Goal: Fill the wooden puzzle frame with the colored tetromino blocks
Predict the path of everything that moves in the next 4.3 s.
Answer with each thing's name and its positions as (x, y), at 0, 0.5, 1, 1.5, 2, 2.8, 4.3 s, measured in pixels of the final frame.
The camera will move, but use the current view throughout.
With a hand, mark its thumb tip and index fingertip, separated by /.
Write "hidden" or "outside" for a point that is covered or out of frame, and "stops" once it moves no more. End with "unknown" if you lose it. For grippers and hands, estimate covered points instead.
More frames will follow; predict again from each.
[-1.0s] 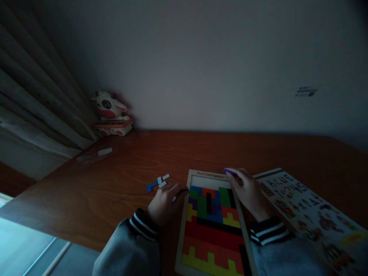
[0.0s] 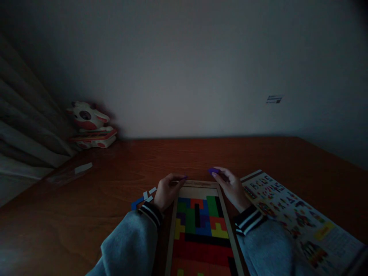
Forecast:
purple puzzle block: (214, 171) (214, 172) (211, 174) (205, 178) (201, 183) (197, 185) (205, 192)
purple puzzle block: (183, 178) (183, 178) (182, 178) (185, 194) stops
left hand: (186, 181)/(185, 179) (183, 180)/(183, 178) (182, 181)/(181, 174) (187, 188)/(186, 188) (183, 190)/(182, 186) (178, 192)/(185, 187) (183, 190)/(188, 189)
right hand: (215, 174)/(214, 169) (215, 174)/(213, 171) (212, 177)/(210, 173) (207, 180)/(205, 177) (204, 185)/(202, 182) (199, 185)/(197, 182) (204, 190)/(203, 192)

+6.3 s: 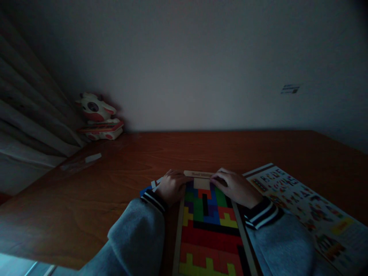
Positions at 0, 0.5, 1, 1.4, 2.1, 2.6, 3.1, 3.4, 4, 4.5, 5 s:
blue L-shaped block: (144, 190) (144, 192) (144, 193) (141, 191) (142, 177) (152, 173) (167, 172) (183, 165) (187, 174) (189, 176) (190, 176)
blue L-shaped block: hidden (160, 209) (160, 209) (160, 208) (157, 211) (159, 221) (198, 176) (205, 176) (201, 179) (199, 181) (197, 183)
left hand: (184, 183)/(193, 181) (169, 173)/(178, 169) (155, 193)/(157, 182) (148, 192)/(151, 185) (149, 176)/(148, 171) (158, 173)/(157, 169) (171, 174)/(170, 169) (187, 168)/(187, 164) (190, 175)/(190, 172) (191, 178)/(192, 174) (192, 178)/(192, 175)
right hand: (213, 180)/(211, 182) (210, 185)/(211, 182) (201, 188)/(201, 188) (159, 217)/(159, 207) (157, 219)/(156, 216) (160, 226)/(155, 216) (199, 181)/(201, 175) (210, 175)/(209, 171) (204, 184)/(201, 183) (203, 190)/(197, 188) (201, 193)/(196, 189)

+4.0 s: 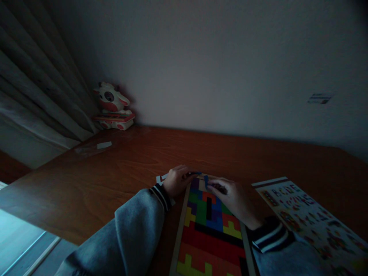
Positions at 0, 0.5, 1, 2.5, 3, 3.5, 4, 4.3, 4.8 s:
blue L-shaped block: (194, 174) (196, 176) (197, 177) (198, 188) stops
blue L-shaped block: (207, 182) (204, 183) (202, 185) (222, 179) (222, 178) (211, 184) (213, 176) (216, 174) (230, 174)
left hand: (196, 175)/(197, 173) (197, 178)/(198, 175) (198, 179)/(198, 176) (203, 191)/(207, 188) (202, 189)/(206, 187) (202, 186)/(202, 186) (202, 185)/(203, 183) (203, 189)/(206, 188) (202, 189)/(206, 189)
right hand: (209, 186)/(207, 185) (208, 193)/(202, 190) (205, 195)/(201, 190) (223, 173)/(220, 174) (217, 178)/(216, 178) (210, 187)/(208, 183) (220, 178)/(217, 172) (221, 176)/(221, 171) (236, 172)/(233, 168)

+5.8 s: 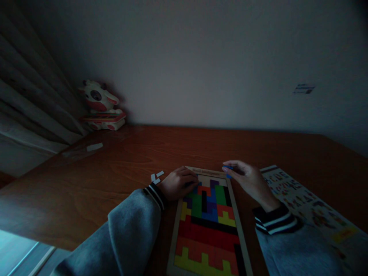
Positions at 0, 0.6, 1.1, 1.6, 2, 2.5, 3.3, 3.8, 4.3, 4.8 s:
blue L-shaped block: (227, 170) (221, 169) (221, 178) (218, 179) stops
left hand: (197, 184)/(199, 185) (197, 185)/(199, 185) (197, 185)/(199, 185) (197, 185)/(199, 186) (197, 185)/(199, 186) (197, 185)/(199, 185) (159, 181)/(160, 171) (156, 185)/(159, 178) (158, 185)/(160, 182) (159, 188)/(160, 185)
right hand: (224, 168)/(224, 164) (224, 168)/(221, 167) (222, 175)/(221, 174) (218, 176)/(218, 177) (217, 176)/(218, 175) (215, 179)/(218, 178) (217, 175)/(217, 177) (170, 203)/(165, 192) (167, 203)/(168, 195) (164, 196)/(165, 189)

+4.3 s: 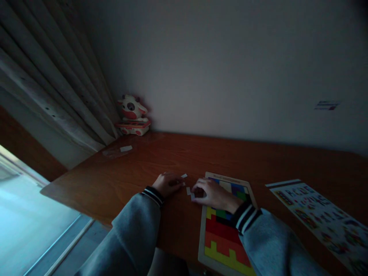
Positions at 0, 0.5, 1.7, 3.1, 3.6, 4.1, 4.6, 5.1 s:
small white blocks: (191, 194) (189, 190) (189, 187) stops
left hand: (183, 185)/(184, 182) (185, 187)/(185, 185) (183, 194)/(183, 186) (179, 182)/(180, 179) stops
right hand: (193, 201)/(192, 194) (190, 195)/(190, 189) (189, 191)/(190, 186) (182, 177)/(186, 174) (187, 179)/(187, 175) (187, 179)/(188, 177) (191, 183)/(190, 177) (189, 190)/(187, 184)

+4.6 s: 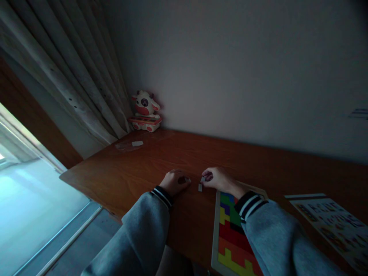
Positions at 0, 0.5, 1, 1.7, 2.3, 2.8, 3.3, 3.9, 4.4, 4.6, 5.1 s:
small white blocks: (189, 180) (188, 180) (190, 181) (193, 185) (190, 187) (189, 187) (192, 189) (232, 179) (241, 185) stops
small white blocks: (200, 187) (201, 186) (202, 187) (209, 188) (202, 188) (202, 188) (205, 191) (242, 186) (248, 187) stops
small white rectangular block: (203, 179) hidden hidden (203, 190) hidden hidden hidden hidden hidden hidden hidden
left hand: (190, 182)/(190, 180) (190, 183)/(190, 180) (191, 183)/(191, 181) (195, 190)/(194, 183) (192, 194)/(193, 186) (190, 194)/(190, 184) (192, 194)/(193, 187) (232, 176)/(229, 175) (241, 181)/(244, 183) (243, 182)/(244, 185) (241, 181)/(245, 187)
right hand: (203, 184)/(202, 178) (201, 191)/(198, 185) (202, 192)/(200, 184) (211, 194)/(207, 186) (204, 194)/(199, 186) (203, 192)/(200, 187) (206, 197)/(204, 190) (244, 190)/(243, 181) (248, 190)/(247, 180) (249, 192)/(248, 181) (251, 191)/(252, 180)

